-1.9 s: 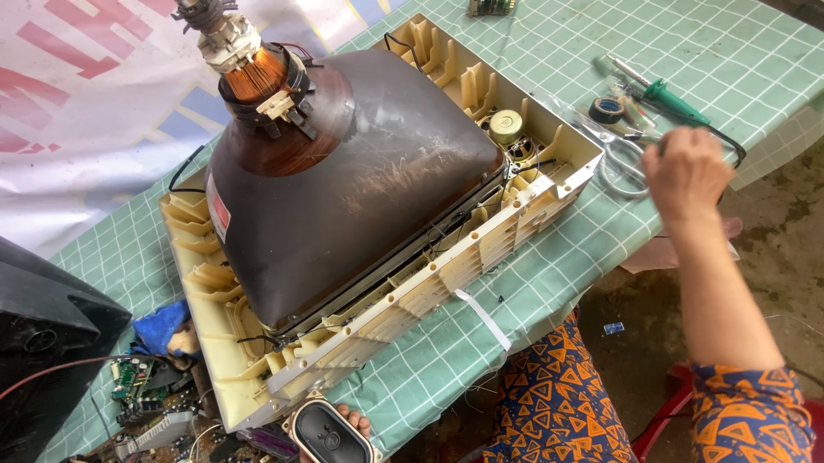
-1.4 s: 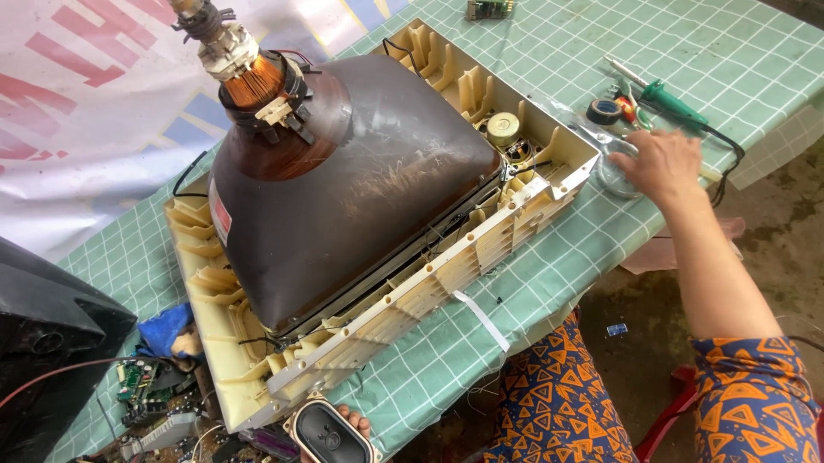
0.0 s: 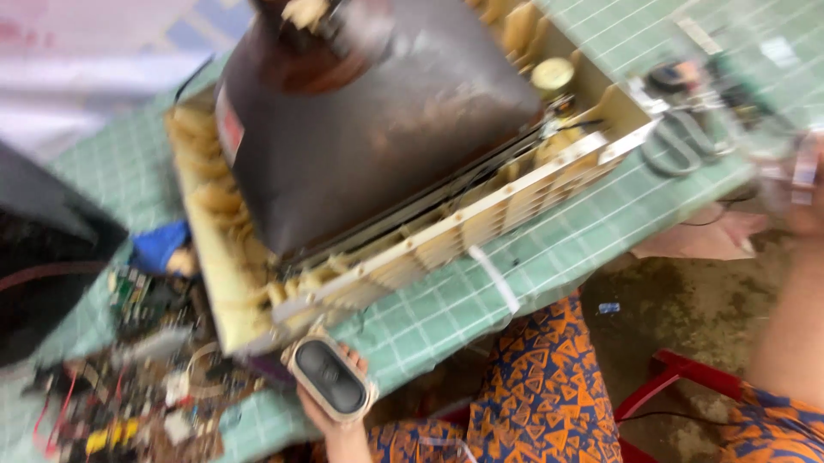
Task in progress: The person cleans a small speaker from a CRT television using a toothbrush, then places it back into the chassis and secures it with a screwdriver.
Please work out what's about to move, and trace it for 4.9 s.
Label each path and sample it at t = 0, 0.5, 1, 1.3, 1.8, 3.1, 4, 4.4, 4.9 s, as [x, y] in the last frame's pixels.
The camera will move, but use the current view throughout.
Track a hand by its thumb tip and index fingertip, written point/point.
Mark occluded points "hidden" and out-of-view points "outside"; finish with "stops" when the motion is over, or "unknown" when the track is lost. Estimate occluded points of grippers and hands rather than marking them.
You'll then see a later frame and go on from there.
small oval speaker: [330, 378] [341, 370] [339, 388] [303, 412] [241, 407] [230, 225] [256, 230] [256, 225] [263, 229]
clear plastic bag of small parts: hidden hidden [527, 332] [450, 324] [419, 309] [418, 296] stops
left hand: [298, 378]/[328, 344] [299, 367]/[337, 341] [337, 402]/[317, 368] [269, 409]/[291, 386] [214, 426]/[227, 399] [243, 222]/[204, 222] [257, 245]/[234, 228] [264, 237]/[233, 232] [261, 244]/[238, 232]

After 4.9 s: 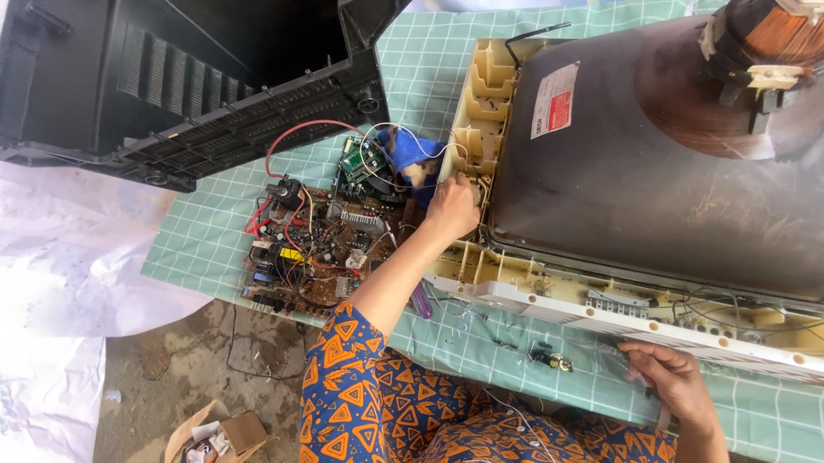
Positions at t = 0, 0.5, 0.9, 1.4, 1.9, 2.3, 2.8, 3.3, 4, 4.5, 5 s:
clear plastic bag of small parts: [559, 356] [558, 357] [561, 359] [555, 360] [553, 357] [570, 391] outside outside hidden hidden hidden
purple-handled screwdriver: [420, 300] [420, 300] [420, 300] [420, 300] [420, 300] [420, 300] [420, 300] [420, 300] [420, 300] [420, 300] [415, 282]
left hand: [468, 206]/[457, 180] [462, 206]/[456, 186] [464, 206]/[463, 185] [434, 319]/[433, 299] [485, 333]/[462, 315] [471, 359]/[474, 334] [441, 344]/[445, 322] [404, 321]/[406, 306] [450, 352]/[451, 333] [430, 316]/[416, 300] [433, 308]/[401, 271]
right hand: [636, 358]/[627, 346] [638, 360]/[628, 347] [635, 361]/[627, 346] [634, 371]/[638, 355] [574, 391]/[587, 340] [615, 435]/[607, 369] outside outside unknown

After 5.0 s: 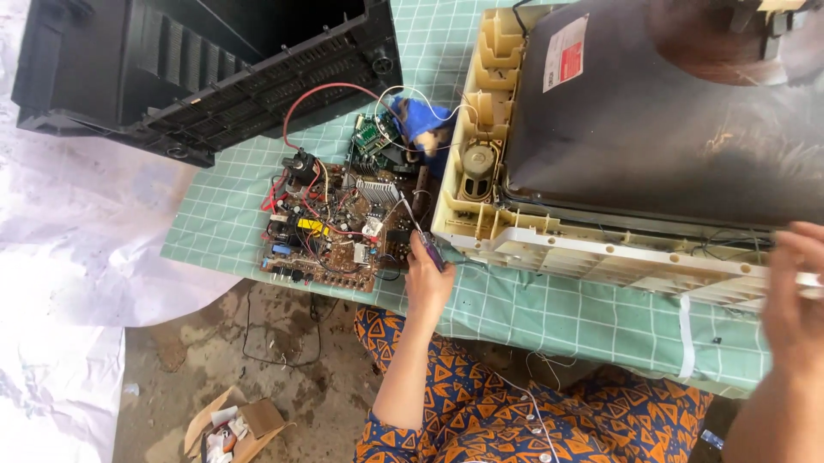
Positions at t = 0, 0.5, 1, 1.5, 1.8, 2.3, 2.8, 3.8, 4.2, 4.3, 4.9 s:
purple-handled screwdriver: [426, 242] [395, 282] [418, 225] [477, 155] [473, 159] [461, 166] [477, 138] [586, 88] [632, 87] [635, 87] [639, 85]
small screw: hidden hidden hidden hidden hidden hidden hidden [468, 150] [504, 162] [498, 159] [503, 156]
left hand: [445, 267]/[412, 232] [391, 310]/[365, 295] [408, 276]/[379, 235] [435, 214]/[428, 201] [437, 216]/[433, 203] [437, 213]/[432, 198] [439, 213]/[434, 197] [464, 170]/[463, 147] [482, 162]/[493, 153] [479, 161]/[490, 154] [487, 155]/[496, 152]
right hand: [779, 241]/[778, 236] [503, 301]/[495, 290] [429, 226]/[420, 211] [467, 162]/[470, 149] [464, 169]/[469, 152] [457, 176]/[452, 157] [475, 137]/[476, 129] [651, 34]/[632, 47] [720, 24]/[702, 23] [727, 25]/[706, 25] [734, 21]/[717, 22]

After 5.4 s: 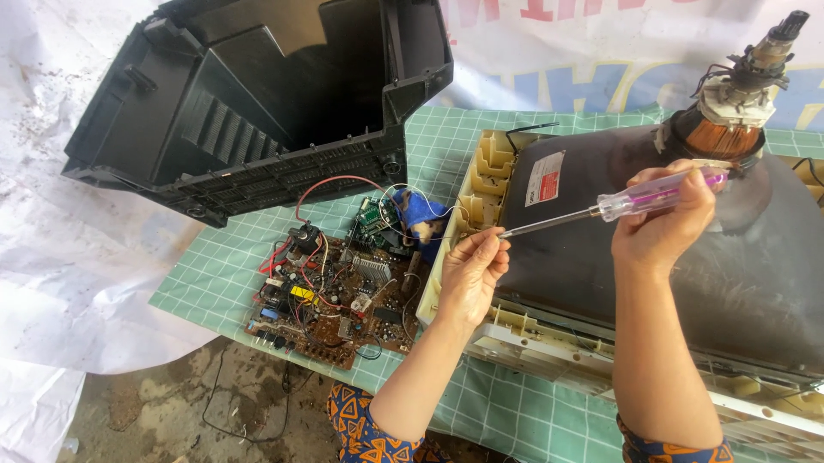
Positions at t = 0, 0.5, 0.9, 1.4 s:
purple-handled screwdriver: [615, 206] [611, 206] [605, 208] [587, 200]
small screw: [501, 235] [499, 237] [495, 237] [481, 233]
left hand: [491, 241]/[497, 232] [489, 242]/[494, 233] [485, 240]/[492, 233] [472, 239]/[477, 228]
right hand: [694, 179]/[679, 177] [685, 177]/[669, 175] [678, 180]/[664, 179] [652, 171]/[641, 171]

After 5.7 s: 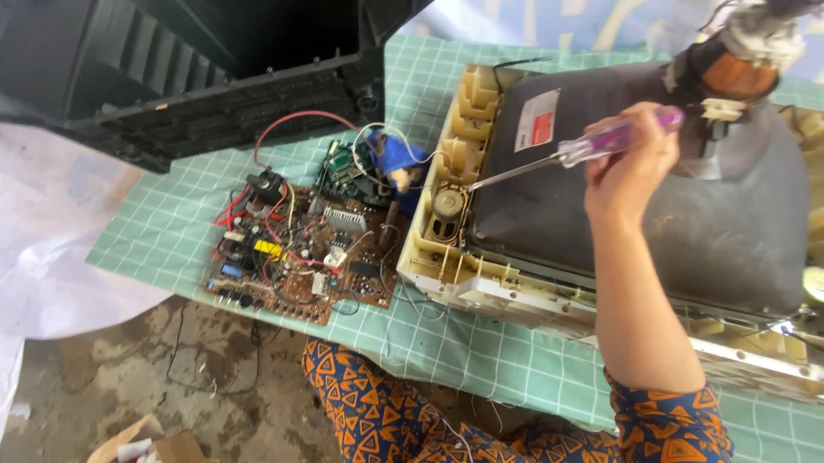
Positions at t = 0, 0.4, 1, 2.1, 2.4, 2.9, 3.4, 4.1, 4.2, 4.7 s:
purple-handled screwdriver: [577, 152] [563, 168] [513, 179] [453, 168] [449, 172] [447, 176] [447, 181] [439, 200] stops
small screw: [471, 188] [473, 203] [456, 217] hidden hidden hidden hidden hidden hidden hidden
right hand: [646, 112]/[637, 117] [621, 130]/[609, 138] [532, 151]/[534, 152] [444, 171]/[450, 160] [441, 175]/[447, 164] [437, 184]/[442, 170] [433, 192]/[439, 171] [441, 202]/[434, 178] [437, 205]/[437, 178] [435, 210]/[432, 182]

